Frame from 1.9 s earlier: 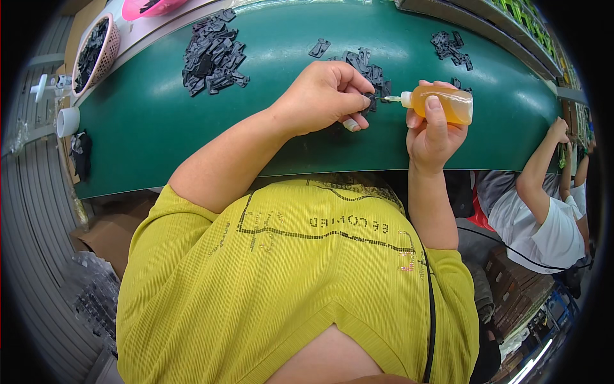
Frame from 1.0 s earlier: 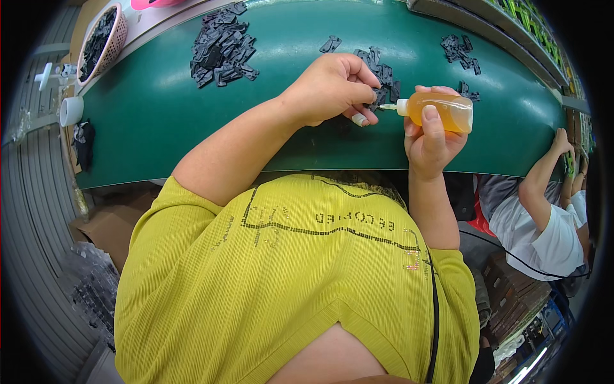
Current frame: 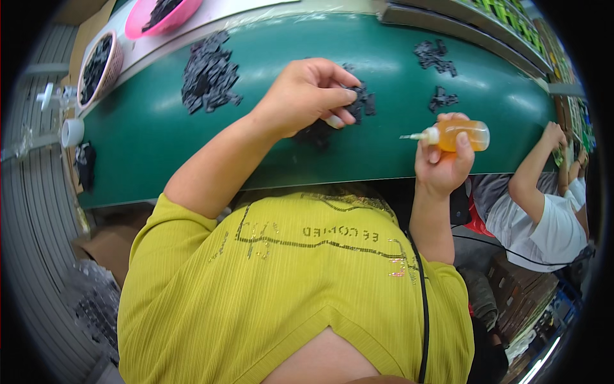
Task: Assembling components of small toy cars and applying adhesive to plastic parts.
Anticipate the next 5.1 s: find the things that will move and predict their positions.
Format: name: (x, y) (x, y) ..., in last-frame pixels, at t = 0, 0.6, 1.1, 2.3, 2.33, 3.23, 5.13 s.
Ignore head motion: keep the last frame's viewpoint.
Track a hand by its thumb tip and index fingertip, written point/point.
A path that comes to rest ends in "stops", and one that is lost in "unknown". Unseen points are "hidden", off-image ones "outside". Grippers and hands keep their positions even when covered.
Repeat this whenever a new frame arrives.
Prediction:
squeeze bottle of amber glue: (457, 135) (446, 153) (451, 152) (442, 140) (442, 141) (430, 111) (414, 114)
small black plastic part: hidden hidden hidden (270, 57) (280, 64) (361, 104) (357, 110)
left hand: (355, 92)/(355, 85) (437, 76)/(437, 68) (415, 73)/(415, 68) (265, 44)/(253, 40) (279, 52)/(265, 46) (360, 105)/(360, 98) (360, 101)/(360, 97)
right hand: (459, 136)/(456, 116) (445, 157)/(444, 137) (452, 154)/(447, 131) (443, 142)/(442, 125) (444, 142)/(443, 126) (420, 105)/(428, 91) (401, 111)/(410, 94)

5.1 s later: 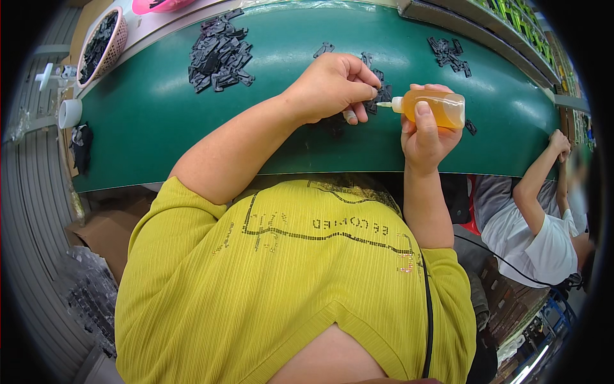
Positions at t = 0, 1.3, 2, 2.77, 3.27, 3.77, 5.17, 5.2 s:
squeeze bottle of amber glue: (431, 108) (453, 136) (439, 132) (449, 106) (436, 110) (433, 109) (423, 112) (422, 112)
small black plastic part: hidden hidden (236, 7) (373, 97) (371, 104) (371, 104) hidden hidden
left hand: (377, 91)/(376, 88) (332, 22)/(327, 18) (234, 10)/(226, 8) (370, 98)/(371, 89) (369, 104)/(369, 95) (370, 103)/(368, 96) unknown
right hand: (419, 104)/(428, 89) (452, 137)/(450, 116) (434, 132)/(437, 117) (446, 103)/(450, 90) (426, 104)/(436, 91) (423, 102)/(433, 90) (410, 110)/(421, 92) (409, 110)/(421, 92)

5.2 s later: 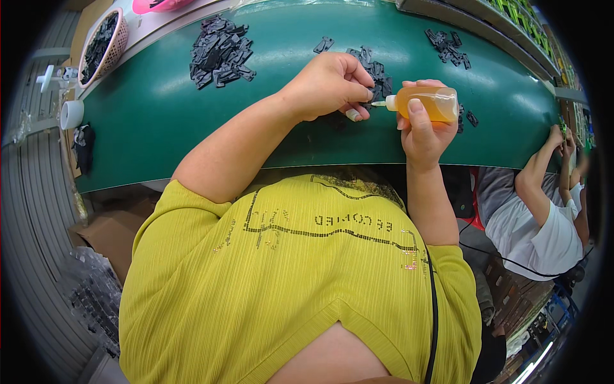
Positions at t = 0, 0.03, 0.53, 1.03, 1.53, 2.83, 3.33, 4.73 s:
squeeze bottle of amber glue: (424, 104) (424, 104) (467, 140) (462, 140) (475, 139) (456, 133) stops
right hand: (411, 102)/(422, 84) (411, 101)/(421, 84) (469, 144)/(467, 123) (462, 141)/(463, 123) (483, 141)/(474, 119) (457, 136)/(456, 122) (460, 133)/(459, 121) (462, 133)/(459, 116)

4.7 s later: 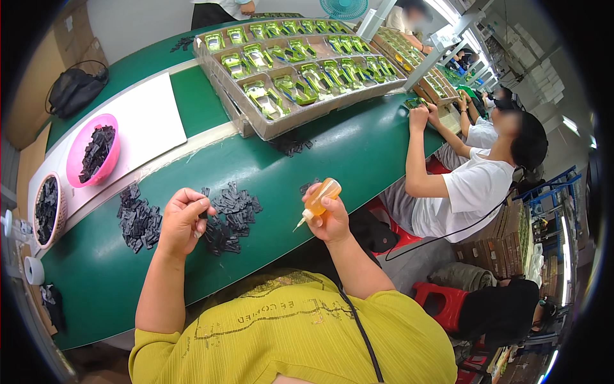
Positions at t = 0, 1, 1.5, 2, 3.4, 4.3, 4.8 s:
squeeze bottle of amber glue: (321, 199) (323, 198) (322, 197) (315, 187) (277, 193) (271, 202) (269, 203)
small black plastic part: (204, 214) (209, 207) (206, 202) hidden (238, 215) (238, 221) (238, 221)
left hand: (204, 201)/(200, 200) (203, 201)/(208, 195) (204, 200)/(204, 195) (221, 210)/(223, 201) (235, 215)/(235, 211) stops
right hand: (325, 198)/(317, 188) (328, 199)/(318, 189) (328, 197)/(318, 187) (317, 183)/(309, 176) (269, 194)/(271, 180) (263, 205)/(263, 189) (260, 207)/(262, 190)

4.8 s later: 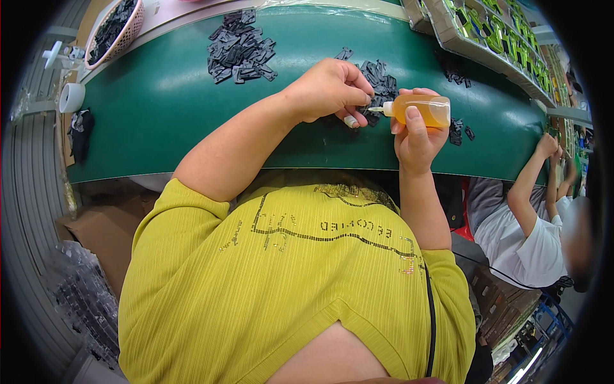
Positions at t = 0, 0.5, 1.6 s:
squeeze bottle of amber glue: (418, 110) (469, 152) (462, 141)
small black plastic part: (367, 105) (376, 78) hidden
left hand: (371, 99)/(370, 96) (378, 77)/(377, 71) (325, 44)/(324, 40)
right hand: (409, 107)/(417, 92) (474, 152)/(470, 133) (471, 140)/(465, 128)

